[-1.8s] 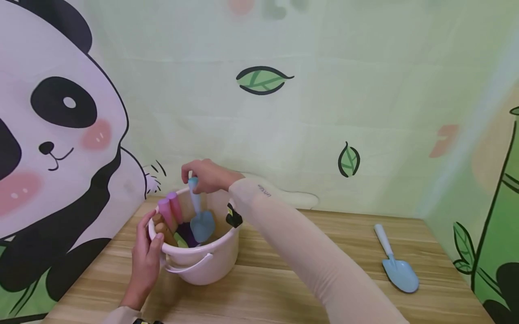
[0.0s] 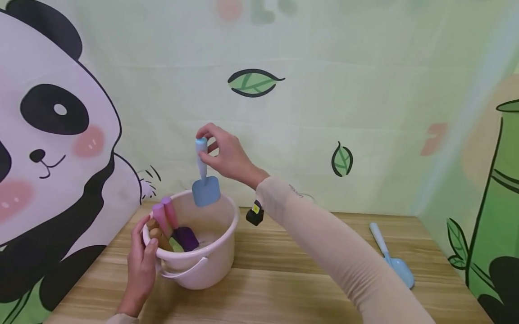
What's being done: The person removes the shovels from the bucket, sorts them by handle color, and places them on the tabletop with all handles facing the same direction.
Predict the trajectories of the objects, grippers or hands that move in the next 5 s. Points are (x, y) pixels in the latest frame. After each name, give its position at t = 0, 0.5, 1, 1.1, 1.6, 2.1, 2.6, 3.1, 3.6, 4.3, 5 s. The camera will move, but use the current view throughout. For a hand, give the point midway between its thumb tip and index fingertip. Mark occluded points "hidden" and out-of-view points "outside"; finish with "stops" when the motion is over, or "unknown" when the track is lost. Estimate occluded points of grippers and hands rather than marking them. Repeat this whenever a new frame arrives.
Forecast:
small light blue shovel: (204, 174) (219, 158) (249, 156) (254, 157) (280, 162) (310, 167) (343, 172) (358, 181) (362, 197) (364, 225) (364, 237)
right hand: (201, 147) (218, 129) (246, 127) (250, 127) (274, 132) (304, 137) (334, 141) (348, 148) (348, 164) (350, 189) (347, 200)

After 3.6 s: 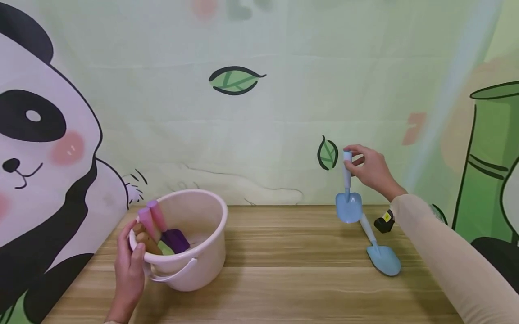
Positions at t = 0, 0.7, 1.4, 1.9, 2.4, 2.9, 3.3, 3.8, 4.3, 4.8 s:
small light blue shovel: (348, 189) (352, 216) (353, 228) (353, 233) (351, 237) (351, 239) stops
right hand: (334, 157) (337, 182) (335, 192) (334, 197) (332, 201) (331, 205) (331, 208) stops

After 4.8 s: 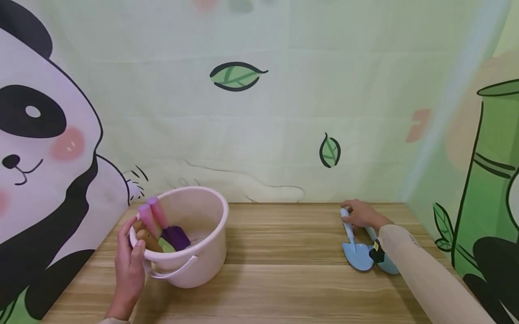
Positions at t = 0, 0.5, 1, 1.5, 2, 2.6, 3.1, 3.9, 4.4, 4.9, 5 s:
right hand: (333, 209) (333, 206) (328, 200) (310, 192) (291, 189) (266, 182) (245, 177) (208, 176) (180, 182) (163, 193) (160, 196)

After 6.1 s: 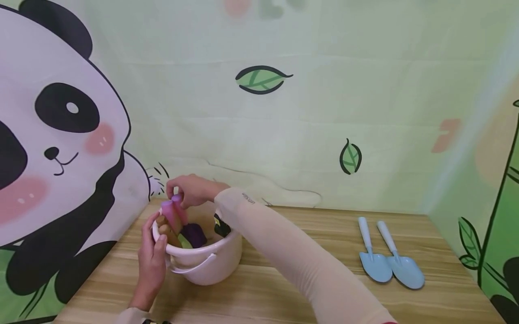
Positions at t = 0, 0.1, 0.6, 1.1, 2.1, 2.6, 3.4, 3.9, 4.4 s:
purple shovel with pink handle: (185, 223) (185, 223) (186, 223) (186, 218) (189, 194) (196, 178) (222, 161) (239, 158) (251, 157)
right hand: (181, 200) (180, 199) (183, 199) (185, 194) (187, 167) (193, 149) (219, 130) (236, 128) (250, 128)

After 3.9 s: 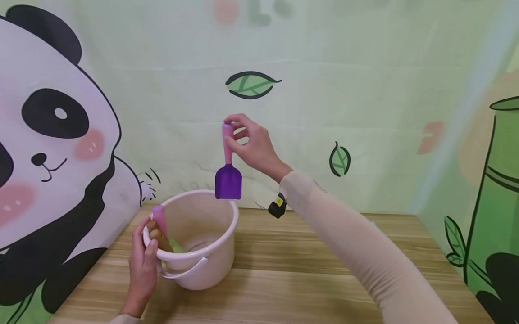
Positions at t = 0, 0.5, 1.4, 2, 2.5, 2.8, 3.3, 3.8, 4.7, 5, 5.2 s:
purple shovel with pink handle: (229, 162) (241, 161) (288, 170) (309, 180) (315, 187) (320, 195) (326, 214) (327, 232) (327, 249) stops
right hand: (226, 133) (240, 133) (283, 143) (303, 152) (309, 159) (313, 166) (318, 182) (317, 197) (315, 214) stops

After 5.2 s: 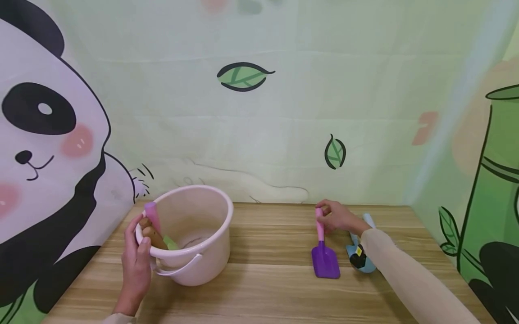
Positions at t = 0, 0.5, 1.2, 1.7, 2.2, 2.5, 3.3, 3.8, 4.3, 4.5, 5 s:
right hand: (309, 209) (308, 210) (308, 211) (309, 211) (310, 206) (309, 200) (301, 187) (288, 180) (276, 177) (268, 176) (252, 174)

